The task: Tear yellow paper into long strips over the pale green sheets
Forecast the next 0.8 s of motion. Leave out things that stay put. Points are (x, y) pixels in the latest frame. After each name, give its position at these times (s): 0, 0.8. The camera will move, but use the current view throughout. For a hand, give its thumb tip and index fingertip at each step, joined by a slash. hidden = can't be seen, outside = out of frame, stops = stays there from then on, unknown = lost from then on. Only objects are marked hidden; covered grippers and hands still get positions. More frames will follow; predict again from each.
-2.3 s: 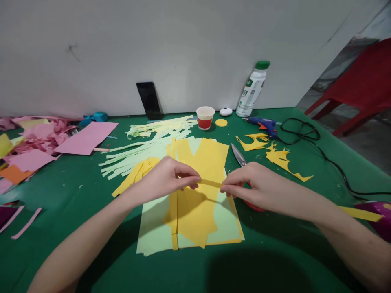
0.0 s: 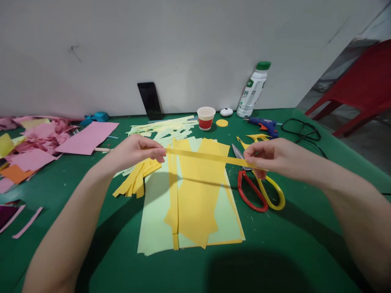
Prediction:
long folded yellow paper strip: (208, 157) (193, 158)
right hand: (244, 163)/(252, 167) (223, 166)/(219, 162)

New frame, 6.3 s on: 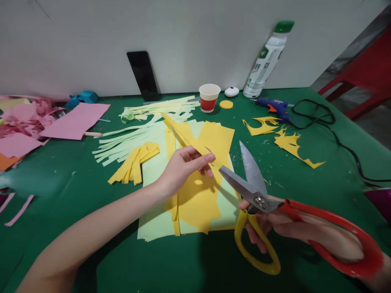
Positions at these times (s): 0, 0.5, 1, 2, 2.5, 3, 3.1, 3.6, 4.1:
long folded yellow paper strip: (192, 142) (198, 147) (197, 144) (183, 126) (167, 131) (174, 144) (164, 147) (180, 181) (175, 211)
scissors with red and yellow handles: hidden hidden hidden hidden (262, 153) (293, 191) stops
left hand: (216, 156)/(210, 163) (224, 166)/(222, 169) (218, 162)/(217, 169) (196, 130)/(197, 132) (202, 139)/(204, 139) (213, 160)/(216, 151) (218, 170)/(221, 157) outside/(241, 292) (227, 161)/(230, 177)

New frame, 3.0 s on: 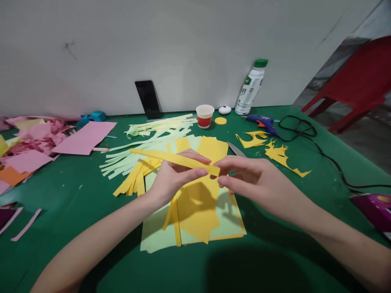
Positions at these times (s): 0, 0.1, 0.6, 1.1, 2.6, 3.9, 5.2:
long folded yellow paper strip: (177, 160) (170, 162) (182, 188) (178, 213) (219, 226) (218, 217) (213, 204)
left hand: (207, 171)/(209, 164) (211, 178)/(213, 168) (235, 284)/(232, 279) (218, 172)/(222, 185) (208, 170)/(196, 180) (201, 164)/(197, 180) (207, 176)/(198, 192)
right hand: (216, 176)/(211, 176) (212, 174)/(209, 182) (231, 150)/(248, 169) (217, 164)/(237, 173) (201, 166)/(212, 172) (204, 166)/(207, 172) (208, 173)/(211, 181)

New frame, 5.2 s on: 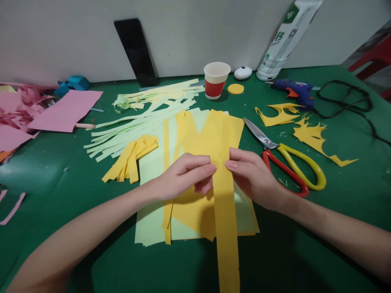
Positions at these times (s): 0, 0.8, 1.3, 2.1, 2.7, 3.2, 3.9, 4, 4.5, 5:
long folded yellow paper strip: (225, 212) (230, 219) (236, 214) (239, 207) (223, 203) (231, 203) (229, 197) (227, 195) (227, 193) (226, 184)
left hand: (218, 168)/(203, 190) (224, 183)/(208, 210) (220, 171)/(209, 198) (220, 167)/(207, 187) (212, 157)/(200, 178) (216, 164)/(204, 183) (214, 160)/(200, 179) (212, 159)/(201, 176) (215, 166)/(205, 180) (215, 165)/(201, 177)
right hand: (219, 163)/(224, 176) (224, 182)/(225, 210) (221, 166)/(224, 185) (216, 158)/(229, 176) (215, 153)/(223, 167) (215, 154)/(223, 167) (217, 150)/(223, 163) (216, 150)/(221, 163) (213, 156)/(219, 168) (217, 150)/(222, 162)

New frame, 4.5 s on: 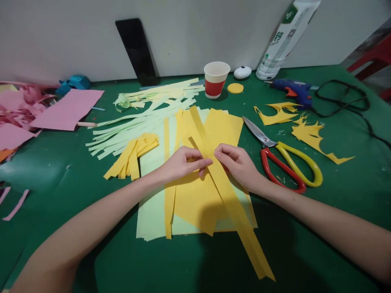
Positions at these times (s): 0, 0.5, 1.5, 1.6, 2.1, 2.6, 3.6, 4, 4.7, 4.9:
long folded yellow paper strip: (226, 189) (225, 180) (223, 176) (222, 176) (217, 176) (217, 171) (215, 165) (215, 164) (213, 159) (214, 160)

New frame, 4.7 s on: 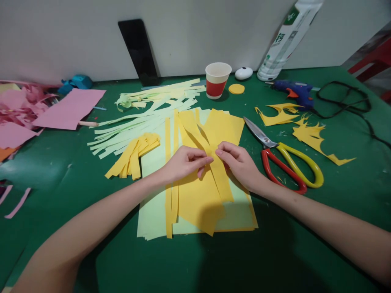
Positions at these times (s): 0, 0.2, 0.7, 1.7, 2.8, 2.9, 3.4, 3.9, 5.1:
long folded yellow paper strip: (214, 160) (215, 160) (213, 156) (211, 149) (206, 147) (206, 147) (206, 148) (206, 145) (203, 142)
right hand: (215, 150)/(221, 161) (216, 149)/(221, 160) (216, 150)/(220, 159) (216, 148)/(221, 158) (212, 154)/(219, 163) (211, 157)/(221, 165) (213, 156)/(227, 170) (214, 150)/(223, 165) (221, 144)/(221, 152)

